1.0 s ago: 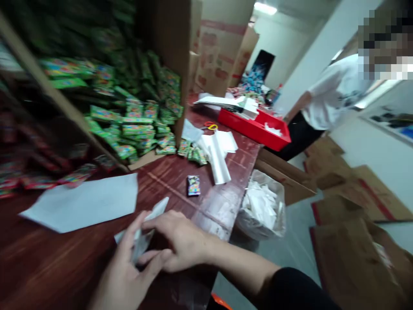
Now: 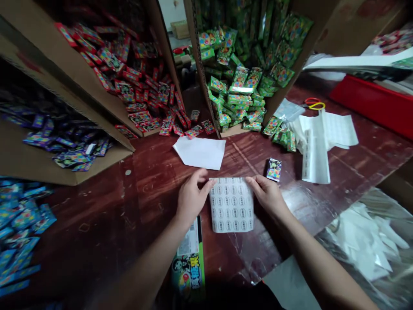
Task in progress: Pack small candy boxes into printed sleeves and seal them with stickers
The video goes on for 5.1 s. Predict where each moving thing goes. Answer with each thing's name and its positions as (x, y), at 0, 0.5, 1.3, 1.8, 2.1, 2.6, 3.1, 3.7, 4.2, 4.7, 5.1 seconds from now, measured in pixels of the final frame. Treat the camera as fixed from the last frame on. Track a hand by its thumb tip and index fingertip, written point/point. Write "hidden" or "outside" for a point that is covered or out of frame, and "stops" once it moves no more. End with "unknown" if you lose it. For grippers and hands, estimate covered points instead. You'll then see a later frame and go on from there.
filled green printed sleeve: (188, 261) (188, 261) (188, 261) (188, 261) (189, 264) (180, 273) (174, 279) (163, 291) (155, 230) (178, 300) (176, 307)
sheet of seal stickers: (232, 205) (237, 208) (242, 209) (244, 211) (236, 220) stops
left hand: (216, 181)/(213, 179) (226, 189)/(222, 174) (242, 208)/(243, 204) (246, 209)/(245, 206) (189, 219)/(193, 210) (169, 233)/(171, 217) (163, 251)/(166, 242) (162, 256)/(162, 247) (130, 251)/(117, 229) (183, 286)/(169, 236) (162, 261)/(166, 258)
right hand: (246, 180)/(253, 191) (244, 187)/(243, 184) (257, 186)/(256, 183) (249, 192)/(243, 176) (241, 207)/(242, 179) (184, 226)/(184, 199) (172, 240)/(171, 208) (171, 247)/(150, 226) (196, 232)/(217, 195) (196, 254)/(194, 208) (192, 257)/(196, 221)

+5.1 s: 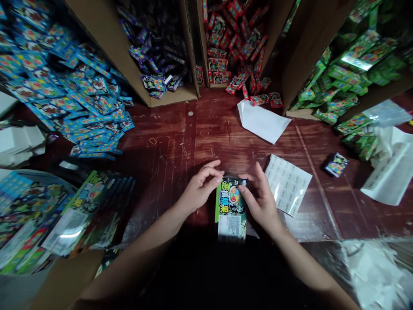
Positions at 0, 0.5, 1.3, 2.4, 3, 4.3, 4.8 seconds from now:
filled green printed sleeve: (231, 209) (233, 209) (241, 217) (71, 216) (62, 205) stops
stack of flat printed sleeves: hidden hidden hidden hidden hidden (395, 86) (384, 93)
left hand: (221, 179)/(222, 180) (228, 181)/(228, 181) (238, 192)/(238, 187) (37, 265)/(59, 256) (194, 182)/(194, 168) unknown
right hand: (243, 189)/(259, 164) (245, 184)/(262, 154) (254, 196)/(256, 191) (98, 178)/(99, 172) (207, 138)/(207, 123) (396, 88)/(404, 87) (386, 83)/(391, 84)

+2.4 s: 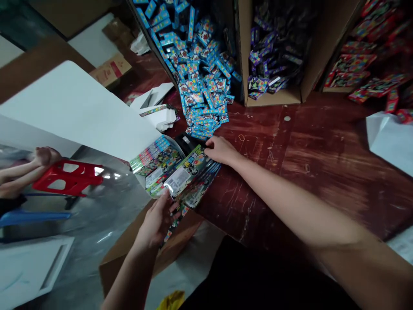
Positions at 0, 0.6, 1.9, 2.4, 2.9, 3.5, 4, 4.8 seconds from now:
stack of flat printed sleeves: hidden hidden hidden hidden hidden outside outside (393, 201)
left hand: (169, 192)/(173, 192) (298, 190)/(305, 176) unknown
right hand: (206, 151)/(206, 147) (316, 145)/(320, 128) unknown

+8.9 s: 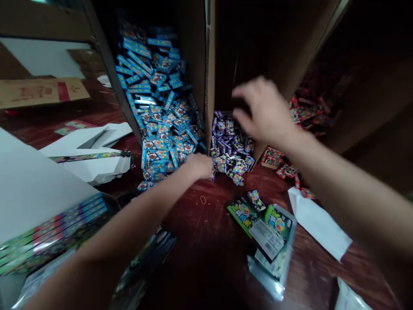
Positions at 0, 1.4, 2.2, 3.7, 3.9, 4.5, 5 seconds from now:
blue candy box: hidden outside (356, 292) (335, 266) (335, 265) (341, 269) (334, 265)
blue candy box: hidden outside hidden (309, 276) stops
purple candy box: hidden outside (374, 305) (357, 280) (356, 279) (353, 274) (354, 279)
left hand: (211, 179)/(210, 164) outside (357, 306)/(353, 261) (338, 284)/(340, 256) (339, 285)/(341, 255) (335, 287)/(337, 236) (290, 217)/(292, 199)
right hand: (237, 118)/(236, 94) outside/(355, 309) outside/(386, 271) (373, 309)/(374, 286) (370, 308)/(365, 280) (351, 291)/(340, 240) (330, 259)/(327, 224)

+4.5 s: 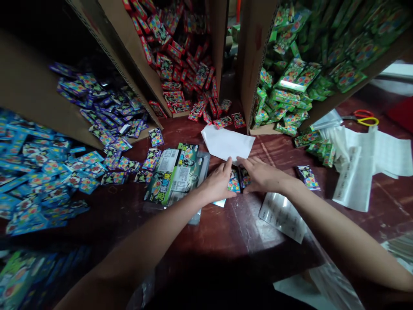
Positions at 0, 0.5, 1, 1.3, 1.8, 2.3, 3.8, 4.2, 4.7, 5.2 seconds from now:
blue candy box: (219, 202) (219, 202) (219, 202) (219, 202) (219, 202) (219, 202) (203, 193) (248, 269) (271, 250) (216, 254)
blue candy box: hidden hidden (63, 173) (69, 168) (227, 231) (238, 214) (236, 219) stops
purple candy box: hidden hidden (137, 154) (191, 167) (252, 207) (254, 209) hidden (257, 208) stops
purple candy box: (143, 177) (143, 177) (143, 177) (143, 177) (143, 177) (143, 177) (144, 180) (129, 161) (240, 255) (240, 247)
left hand: (232, 195)/(230, 157) (174, 170)/(172, 150) (80, 178)/(72, 175) (99, 174)/(91, 173) (220, 217)/(224, 220) (239, 227)/(239, 196) (137, 183)/(146, 170) (131, 171)/(133, 154) (233, 257)/(256, 252) (208, 268)/(213, 232)
right hand: (242, 189)/(232, 158) (219, 181)/(212, 155) (132, 160)/(134, 148) (189, 167)/(194, 149) (251, 219)/(249, 187) (255, 223)/(250, 189) (205, 202)/(200, 183) (244, 258)/(249, 240) (267, 257)/(273, 238) (229, 273)/(235, 230)

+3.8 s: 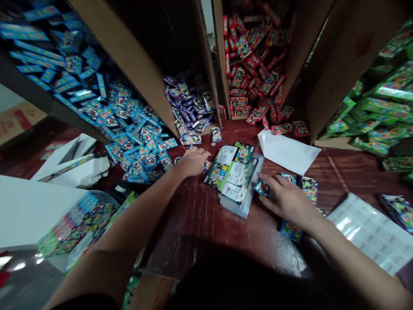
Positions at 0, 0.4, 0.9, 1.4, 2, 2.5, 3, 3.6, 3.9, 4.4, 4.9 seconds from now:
single green printed sleeve: (221, 166) (221, 166) (221, 166) (221, 166) (221, 166) (220, 176) (231, 244) (234, 241) (234, 242) (243, 240) (250, 246)
blue candy box: (261, 188) (308, 277) (344, 272) (274, 247) (295, 263) (302, 263) (302, 263) (298, 257) (302, 250) (295, 269) hidden
purple candy box: (206, 164) (205, 146) (294, 260) (295, 253) (310, 270) (317, 275) (316, 266) (310, 258) (309, 251) (293, 264) (286, 258)
left hand: (205, 165)/(211, 156) (211, 153)/(213, 140) (289, 257)/(321, 264) (261, 256)/(270, 226) (269, 225)/(267, 190) (222, 191)/(219, 162) (244, 262)/(249, 229) (250, 270)/(257, 232) (253, 270)/(255, 229) (261, 271)/(263, 230) (263, 279)/(267, 232)
right hand: (263, 196)/(260, 177) (303, 264)/(308, 250) (334, 276)/(344, 259) (285, 269)/(294, 232) (295, 282)/(295, 243) (303, 283)/(310, 245) (313, 296)/(319, 247) (303, 281)/(294, 231) (291, 261)/(295, 227) (294, 303)/(286, 243) (285, 283)/(286, 237)

